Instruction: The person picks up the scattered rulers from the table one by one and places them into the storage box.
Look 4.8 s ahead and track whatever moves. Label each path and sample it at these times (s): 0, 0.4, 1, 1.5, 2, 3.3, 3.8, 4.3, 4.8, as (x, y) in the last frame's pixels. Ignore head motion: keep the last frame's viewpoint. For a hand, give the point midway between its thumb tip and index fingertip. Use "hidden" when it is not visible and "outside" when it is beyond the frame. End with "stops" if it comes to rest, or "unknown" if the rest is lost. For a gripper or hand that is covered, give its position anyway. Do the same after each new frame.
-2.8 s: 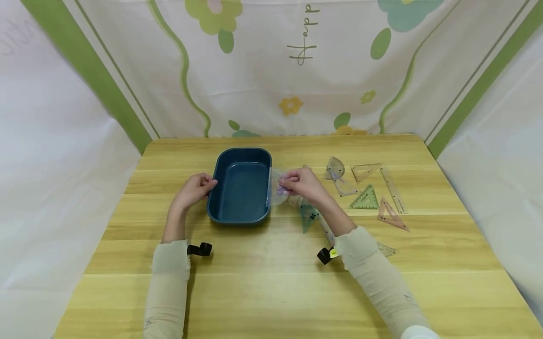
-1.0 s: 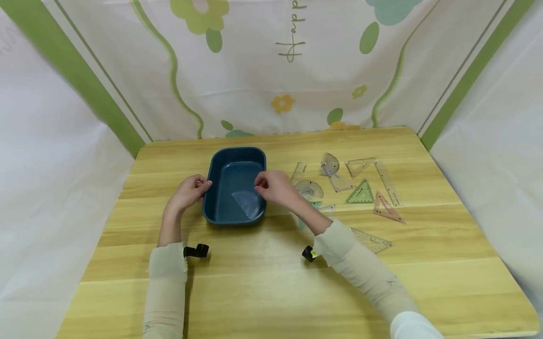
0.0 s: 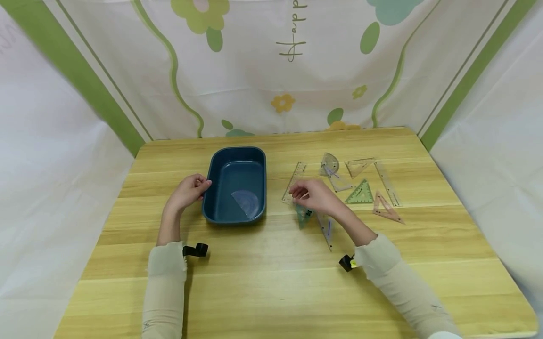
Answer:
teal set square: (303, 214) (303, 214) (304, 213) (300, 211) (299, 198) (279, 190) (265, 182) (249, 175) (242, 176)
right hand: (292, 199) (299, 207) (300, 210) (298, 205) (303, 190) (287, 183) (270, 177) (257, 170) (245, 168)

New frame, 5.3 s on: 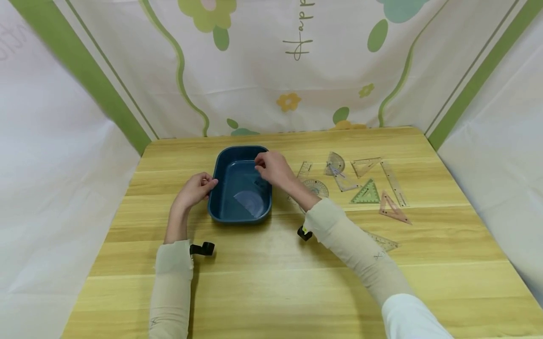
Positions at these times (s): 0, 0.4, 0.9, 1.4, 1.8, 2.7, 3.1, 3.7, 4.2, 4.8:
clear protractor: (316, 188) (316, 188) (316, 188) (316, 188) (313, 187) (314, 184) (314, 181) (309, 180) (301, 180) (279, 181)
right hand: (253, 165) (268, 163) (286, 173) (305, 180) (310, 184) (318, 179) (320, 175) (316, 176) (306, 177) (283, 176)

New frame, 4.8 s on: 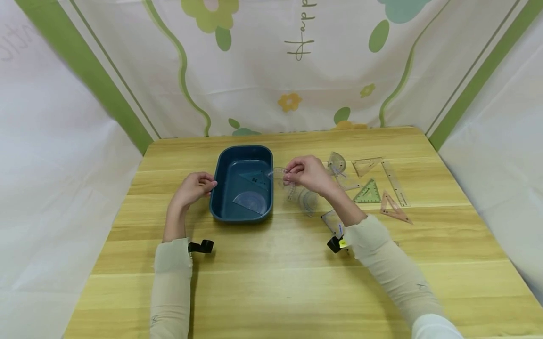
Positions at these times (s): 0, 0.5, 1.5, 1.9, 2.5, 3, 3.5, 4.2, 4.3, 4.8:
clear protractor: (281, 180) (263, 185) (243, 206) (245, 207) stops
right hand: (284, 175) (267, 179) (238, 202) (242, 197) (270, 189) (300, 190) (308, 196) (308, 200) stops

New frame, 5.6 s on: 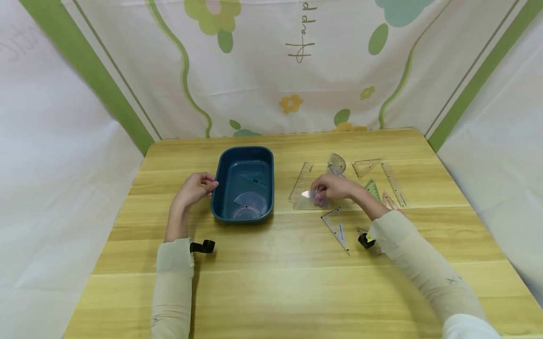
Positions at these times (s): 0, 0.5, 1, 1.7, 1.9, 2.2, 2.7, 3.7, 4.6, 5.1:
clear protractor: (310, 200) (308, 192) (300, 187) (275, 182) (270, 181) (262, 179) (250, 178) (248, 197) stops
right hand: (315, 199) (315, 191) (306, 186) (282, 181) (277, 180) (268, 179) (255, 179) (258, 177) (297, 179) (300, 182)

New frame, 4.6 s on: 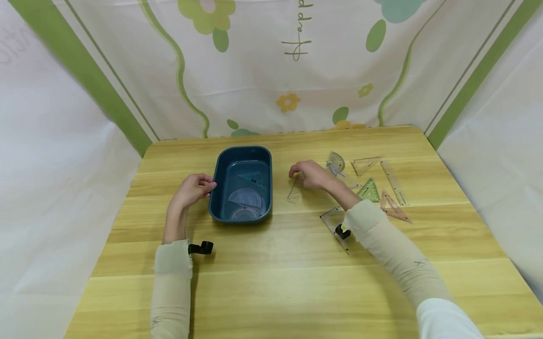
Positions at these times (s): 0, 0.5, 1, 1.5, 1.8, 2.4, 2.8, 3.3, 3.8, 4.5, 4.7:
clear straight ruler: (298, 184) (297, 183) (303, 180) (304, 177) (305, 179) (303, 177) (298, 176) (283, 176) (265, 179) (252, 180) (250, 182)
right hand: (295, 179) (299, 181) (303, 182) (302, 179) (302, 178) (299, 175) (295, 174) (281, 173) (264, 176) (253, 173) (251, 174)

